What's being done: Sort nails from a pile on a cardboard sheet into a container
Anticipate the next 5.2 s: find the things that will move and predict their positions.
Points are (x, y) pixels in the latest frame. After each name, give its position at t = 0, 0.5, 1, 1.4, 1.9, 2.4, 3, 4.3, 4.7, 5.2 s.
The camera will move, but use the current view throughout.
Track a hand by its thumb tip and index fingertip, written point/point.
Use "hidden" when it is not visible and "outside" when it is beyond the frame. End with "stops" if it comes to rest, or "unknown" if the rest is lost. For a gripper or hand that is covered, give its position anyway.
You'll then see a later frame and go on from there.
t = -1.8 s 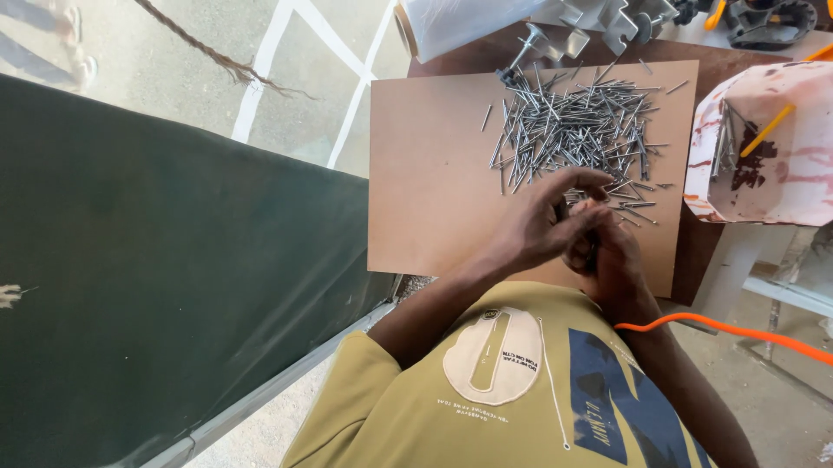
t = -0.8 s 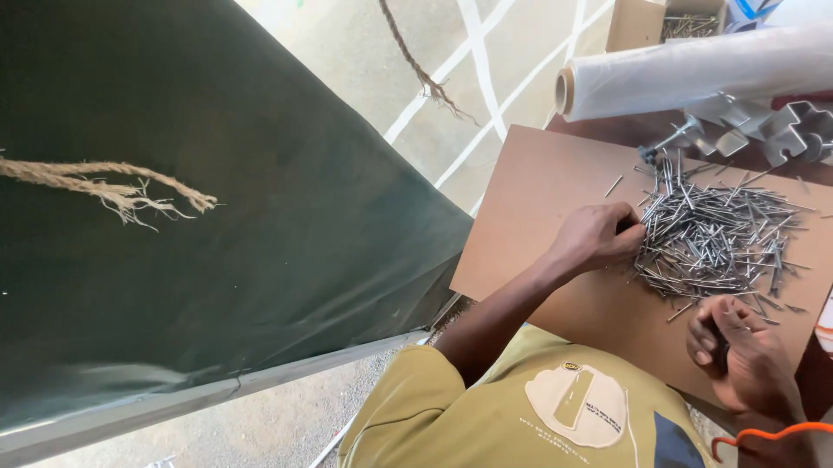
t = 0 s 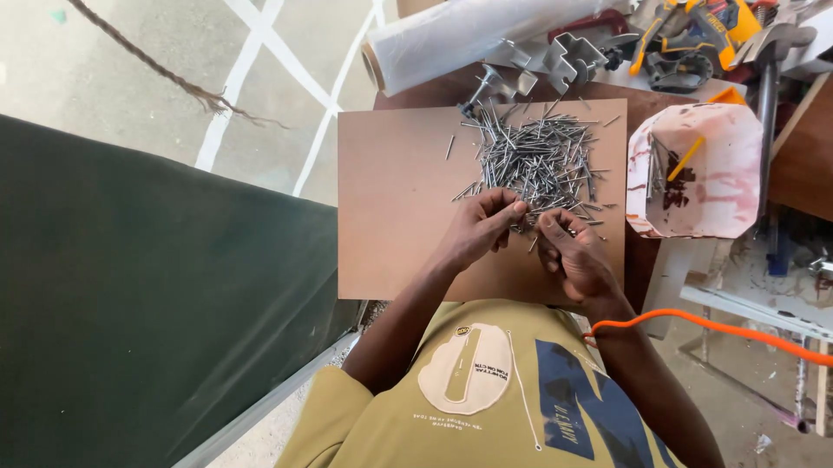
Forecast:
pile of steel nails: (534, 159) (534, 159) (534, 159) (534, 159) (534, 159) (534, 159) (534, 159) (559, 168) (553, 171) (544, 177)
bunch of steel nails: (560, 242) (554, 238) (556, 241) (562, 241) (563, 256) (549, 254) (580, 235) (599, 249) (584, 243) (583, 244)
left hand: (524, 205)/(523, 213) (533, 238)/(533, 243) (519, 226)/(517, 232) (520, 222)/(516, 226) (457, 144)/(446, 151) (479, 180)/(473, 176) (509, 195)/(504, 193) (534, 161)/(532, 130) (515, 197)/(519, 180) (464, 155)/(450, 164)
right hand: (544, 217)/(536, 229) (552, 201)/(537, 208) (548, 207)/(536, 218) (556, 206)/(544, 218) (577, 214)/(574, 241) (552, 212)/(550, 232) (594, 195)/(569, 218) (591, 210)/(582, 238) (579, 204)/(567, 232) (577, 204)/(568, 233)

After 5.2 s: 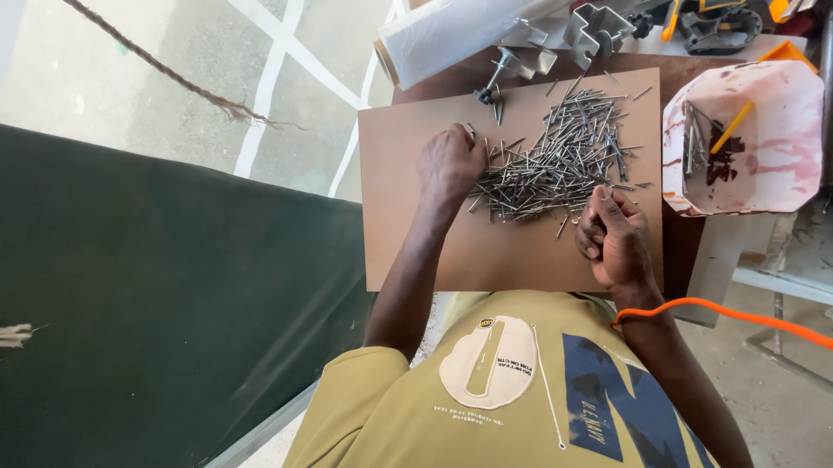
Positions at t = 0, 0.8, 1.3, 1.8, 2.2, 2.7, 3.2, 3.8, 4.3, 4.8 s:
bunch of steel nails: (601, 226) (599, 230) (589, 221) (650, 222) (742, 132) (710, 146) stops
bunch of steel nails: hidden hidden hidden hidden hidden hidden hidden (574, 187) (570, 197) (551, 182)
left hand: (482, 143)/(468, 153) (491, 169)/(485, 173) (528, 191)/(525, 188) (580, 227)/(585, 214) (487, 159)/(489, 151) (496, 160)/(505, 161) (506, 162)/(500, 161) (502, 176)/(495, 171) (520, 163)/(512, 158) (496, 180)/(490, 175)
right hand: (602, 185)/(593, 216) (603, 186)/(593, 217) (571, 194)/(557, 195) (668, 169)/(637, 203) (721, 126)/(743, 123) (686, 139)/(694, 137) (591, 187)/(592, 192) (567, 163)/(564, 175) (565, 165)/(559, 185) (544, 185)/(540, 173)

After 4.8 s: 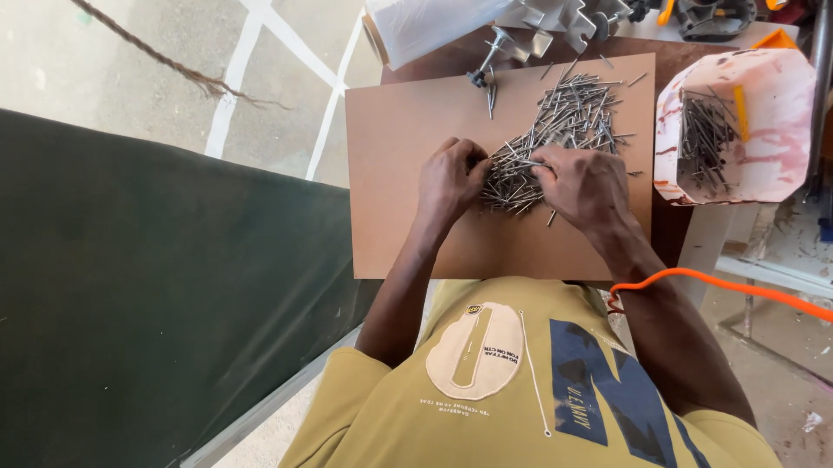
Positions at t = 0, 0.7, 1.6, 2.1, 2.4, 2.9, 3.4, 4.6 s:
pile of steel nails: (557, 138) (557, 138) (557, 138) (557, 138) (557, 138) (557, 138) (557, 138) (574, 147)
bunch of steel nails: (547, 166) (610, 171) (566, 197) (584, 197) (584, 201) (587, 209) (597, 206) (608, 213)
left hand: (490, 164)/(484, 159) (506, 162)/(497, 161) (547, 162)/(550, 159) (552, 175)/(546, 186) (578, 208)/(573, 204) (498, 95)/(483, 97) (502, 148)/(496, 149) (592, 111)/(580, 66)
right hand: (539, 170)/(536, 157) (585, 157)/(588, 155) (549, 169)/(541, 174) (597, 150)/(571, 172) (571, 169)/(560, 195) (600, 162)/(572, 186) (611, 159)/(578, 182) (612, 185)/(599, 200)

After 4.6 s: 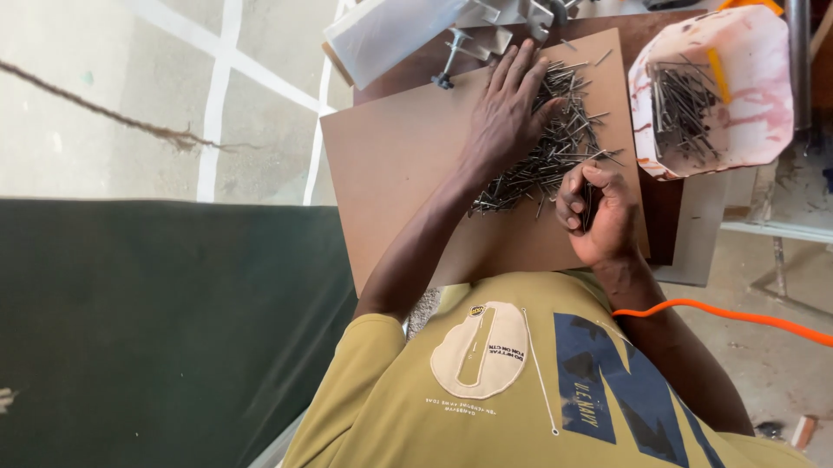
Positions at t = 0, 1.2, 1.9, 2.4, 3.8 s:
left hand: (562, 100)/(543, 56) (472, 210)/(461, 210) (502, 188)/(494, 185) (505, 184)/(491, 176) (492, 213)/(487, 206)
right hand: (588, 174)/(578, 191) (613, 158)/(586, 183) (570, 178)/(565, 194) (569, 171)/(565, 196) (575, 167)/(559, 185)

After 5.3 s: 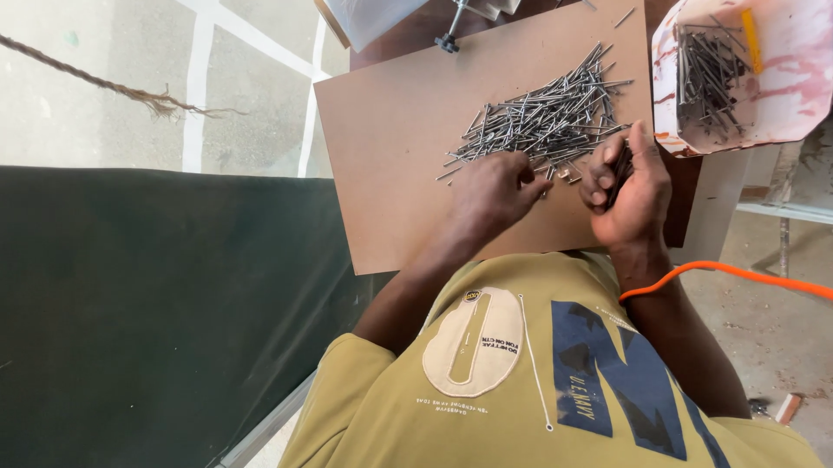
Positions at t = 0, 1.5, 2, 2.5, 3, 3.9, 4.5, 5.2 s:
bunch of steel nails: (620, 172) (615, 187) (606, 203) (573, 188) (601, 201) (586, 191) (609, 196) (611, 194)
left hand: (548, 182)/(528, 180) (556, 159)/(557, 158) (505, 111)/(499, 110) (564, 191)/(558, 181) (533, 152)/(515, 150) (566, 166)/(560, 163) (512, 99)/(521, 115) (532, 112)/(531, 109)
right hand: (644, 125)/(610, 158) (605, 150)/(596, 177) (572, 213)/(580, 206) (583, 141)/(560, 178) (633, 138)/(602, 191) (587, 146)/(568, 162) (614, 153)/(604, 183) (615, 154)/(604, 181)

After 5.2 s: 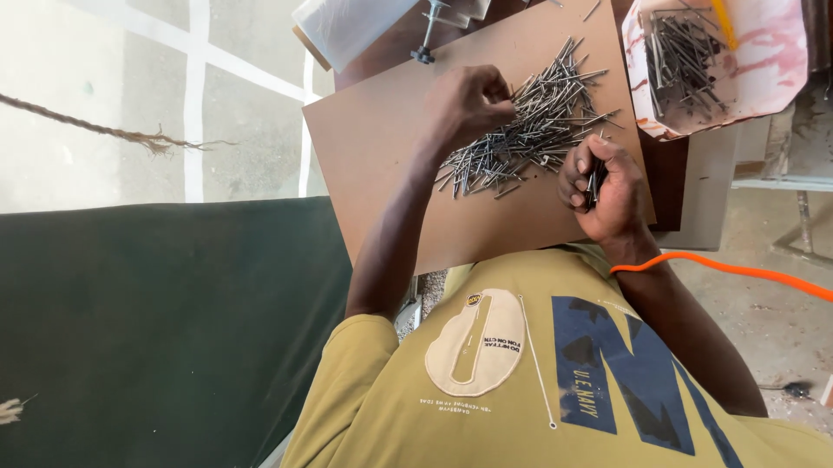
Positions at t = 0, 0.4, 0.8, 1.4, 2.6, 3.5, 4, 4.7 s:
bunch of steel nails: (594, 182) (593, 184) (573, 178) (557, 200) (394, 170) (428, 184) (445, 175) (446, 193)
left hand: (510, 109)/(509, 107) (499, 107)/(496, 96) (549, 178)/(544, 164) (566, 180)/(560, 169) (392, 155)/(402, 146) (438, 173)/(435, 175) (462, 178)/(455, 174) (446, 178)/(448, 179)
right hand: (593, 142)/(586, 170) (592, 143)/(587, 172) (563, 145)/(549, 138) (569, 144)/(553, 175) (566, 80)/(559, 93) (546, 96)/(536, 96) (556, 153)/(555, 140) (531, 150)/(536, 144)

